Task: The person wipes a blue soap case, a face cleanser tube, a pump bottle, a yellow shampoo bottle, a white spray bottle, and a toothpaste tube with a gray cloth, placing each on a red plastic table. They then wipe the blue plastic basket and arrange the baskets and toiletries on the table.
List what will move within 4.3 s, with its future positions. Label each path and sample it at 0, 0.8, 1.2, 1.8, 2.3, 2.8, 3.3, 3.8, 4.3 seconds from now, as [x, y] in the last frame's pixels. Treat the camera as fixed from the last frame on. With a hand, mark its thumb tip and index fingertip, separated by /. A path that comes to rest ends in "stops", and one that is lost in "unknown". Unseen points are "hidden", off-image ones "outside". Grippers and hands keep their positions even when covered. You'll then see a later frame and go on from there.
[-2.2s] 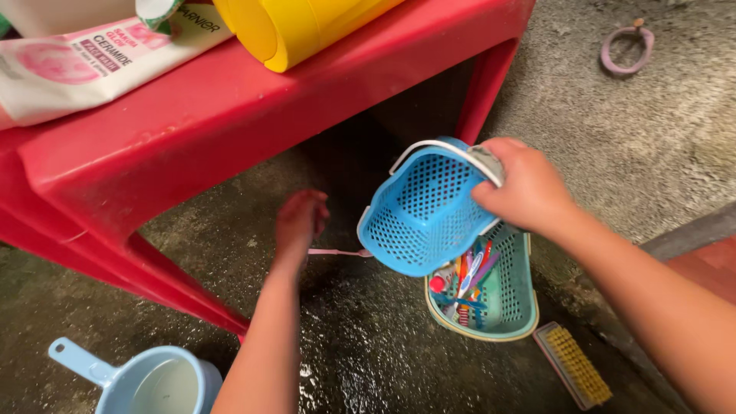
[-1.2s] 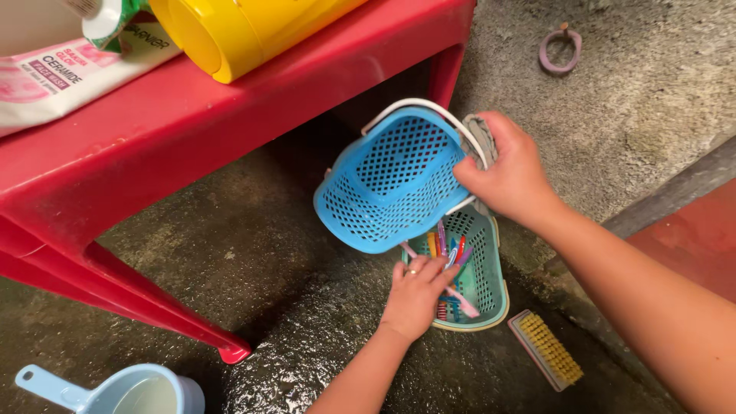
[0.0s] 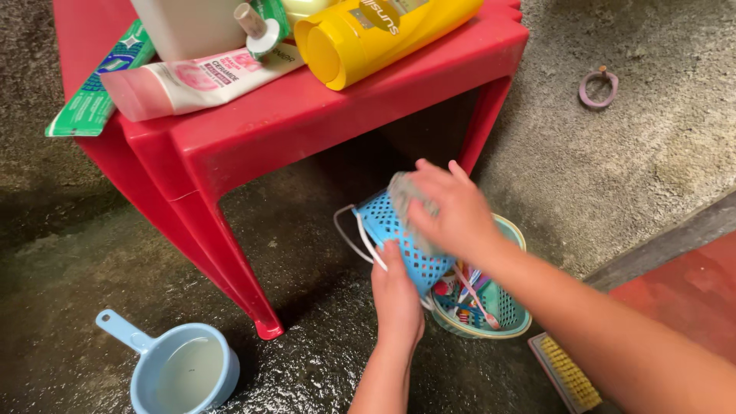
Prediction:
blue plastic basket: [405, 241] [445, 257] [410, 262] [398, 229] [391, 219] [422, 230] [407, 256] [399, 238] [407, 242]
gray cloth: [411, 207] [461, 202] [450, 220] [417, 223] [443, 209] [490, 192] [500, 229] [365, 260] [475, 182]
left hand: [387, 243]/[408, 232] [424, 274]/[419, 283] [371, 250]/[389, 251] [355, 265]/[378, 239] [350, 265]/[373, 238] [348, 256]/[379, 245] [337, 242]/[351, 243] [339, 248]/[357, 242] [359, 242]/[370, 240]
right hand: [414, 209]/[408, 183] [455, 177]/[455, 175] [384, 255]/[382, 241] [422, 246]/[420, 216] [444, 208]/[451, 189] [481, 168]/[466, 167] [459, 195]/[448, 194] [386, 269]/[369, 247] [483, 166]/[475, 150]

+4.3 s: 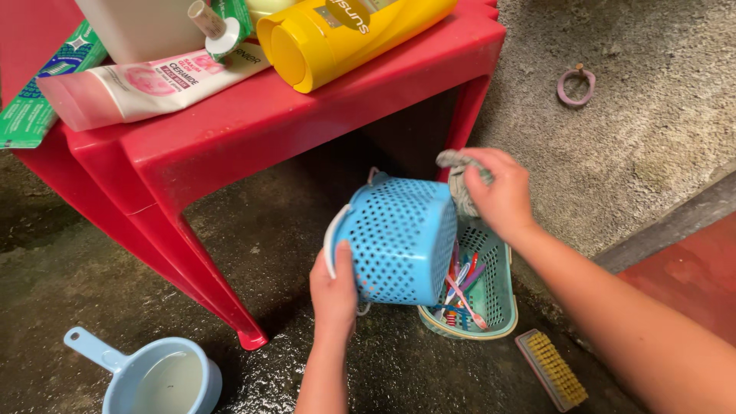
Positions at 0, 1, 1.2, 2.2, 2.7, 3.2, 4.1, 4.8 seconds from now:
blue plastic basket: [393, 241] [424, 291] [427, 282] [387, 277] [353, 264] [412, 204] [447, 245] [398, 233]
gray cloth: [462, 181] [477, 212] [495, 218] [445, 226] [464, 244] [467, 228] [386, 241] [407, 263]
left hand: [343, 243]/[355, 240] [343, 264]/[349, 268] [335, 255]/[346, 259] [282, 239]/[326, 231] [275, 226]/[317, 205] [309, 249]/[345, 249] [416, 287]/[424, 268] [377, 278]/[372, 256]
right hand: [470, 164]/[462, 148] [468, 187]/[461, 197] [471, 171]/[464, 188] [437, 192]/[425, 204] [455, 200]/[436, 200] [446, 252]/[444, 233] [399, 254]/[385, 230] [428, 280]/[403, 255]

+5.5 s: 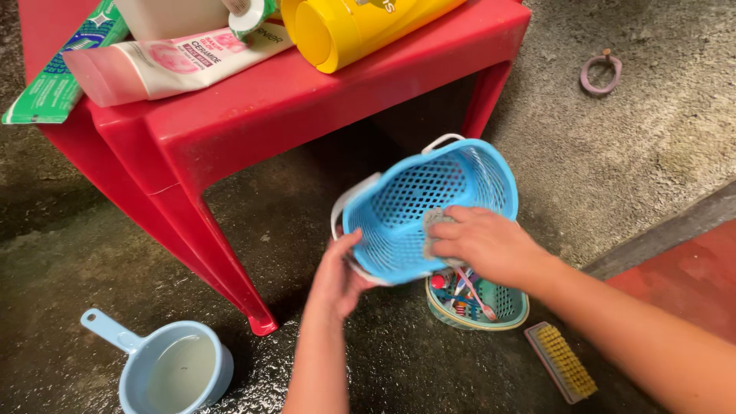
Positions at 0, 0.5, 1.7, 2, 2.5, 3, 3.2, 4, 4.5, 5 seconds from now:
blue plastic basket: [428, 210] [461, 210] [457, 188] [425, 183] [413, 213] [407, 209] [421, 211] [430, 221] [451, 201] [468, 187]
gray cloth: [438, 233] [434, 215] [415, 241] [412, 225] [417, 242] [381, 240] [406, 220] [434, 246] [409, 264] [440, 167]
left hand: [356, 231]/[363, 220] [394, 237]/[395, 220] [397, 251]/[400, 218] [361, 235]/[400, 222] [376, 228]/[388, 216] [342, 229]/[382, 212] [355, 232]/[390, 215] [358, 221]/[348, 199] [379, 229]/[368, 214] [431, 254]/[413, 237]
right hand: [453, 259]/[428, 249] [448, 229]/[433, 215] [422, 283]/[406, 231] [422, 262]/[406, 239] [434, 257]/[409, 227] [412, 263]/[386, 244] [411, 248]/[396, 209] [448, 267]/[424, 234] [416, 274]/[395, 247] [435, 180]/[453, 159]

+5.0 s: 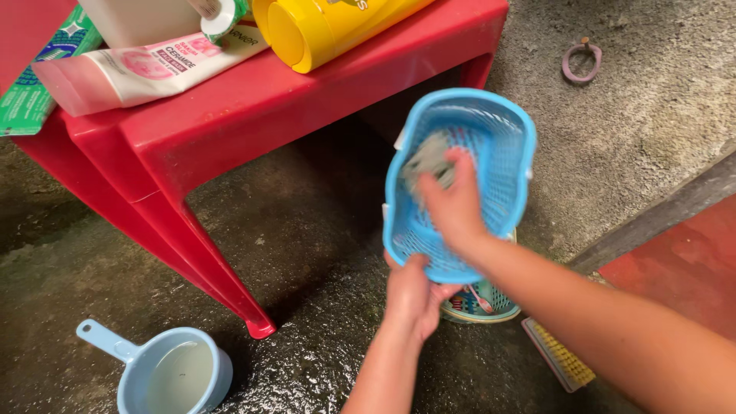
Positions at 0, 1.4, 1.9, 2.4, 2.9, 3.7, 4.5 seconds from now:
blue plastic basket: [458, 184] outside hidden hidden outside outside outside
gray cloth: [429, 164] [637, 49] outside [410, 21] [370, 5] outside [479, 190]
yellow shampoo bottle: [339, 22] [339, 22] [339, 22] outside outside hidden outside
left hand: [423, 252]/[406, 235] outside unknown
right hand: [425, 178]/[442, 156] [661, 13]/outside outside [377, 27]/outside outside outside [473, 165]/[467, 167]

